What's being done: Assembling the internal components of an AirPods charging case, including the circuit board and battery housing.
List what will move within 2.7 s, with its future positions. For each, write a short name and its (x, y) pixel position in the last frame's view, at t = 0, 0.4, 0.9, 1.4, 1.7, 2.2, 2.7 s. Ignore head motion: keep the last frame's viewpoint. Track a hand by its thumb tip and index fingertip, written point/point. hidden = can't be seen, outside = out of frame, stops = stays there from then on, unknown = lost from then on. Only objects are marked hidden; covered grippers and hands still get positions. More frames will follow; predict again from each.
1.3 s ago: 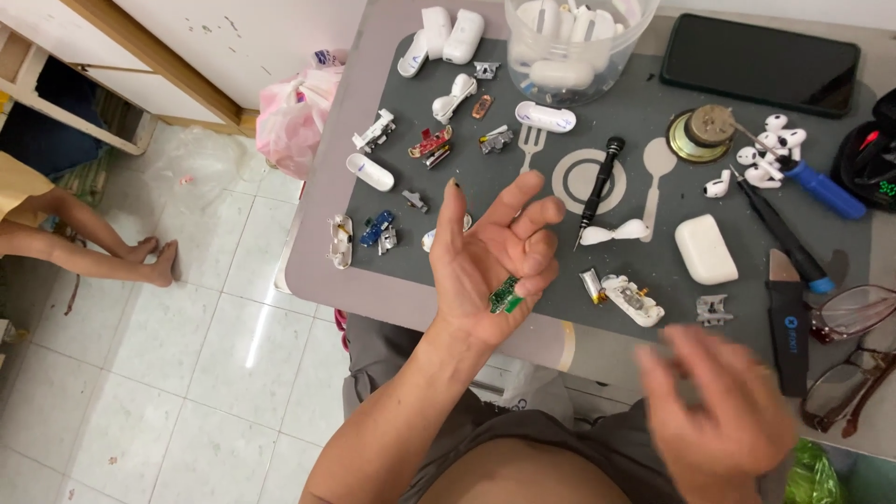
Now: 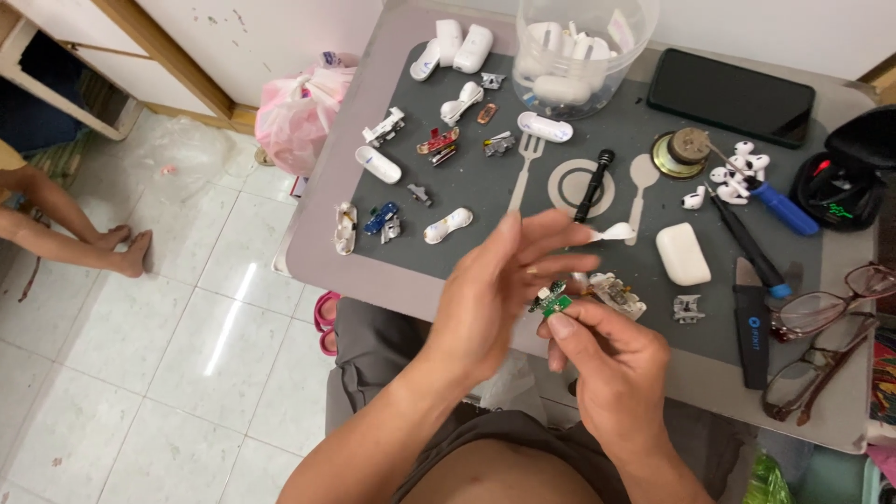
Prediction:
left hand: (506, 223)/(567, 221) (541, 323)/(552, 290) (540, 328)/(549, 292) (532, 310)/(541, 298) (515, 282)/(528, 301) (521, 285)/(528, 309) (524, 286)/(544, 282)
right hand: (563, 328)/(551, 314) (568, 323)/(553, 306) (574, 319)/(559, 291) (587, 316)/(562, 305) (579, 316)/(572, 282) (578, 314)/(568, 282) (577, 306)/(564, 286)

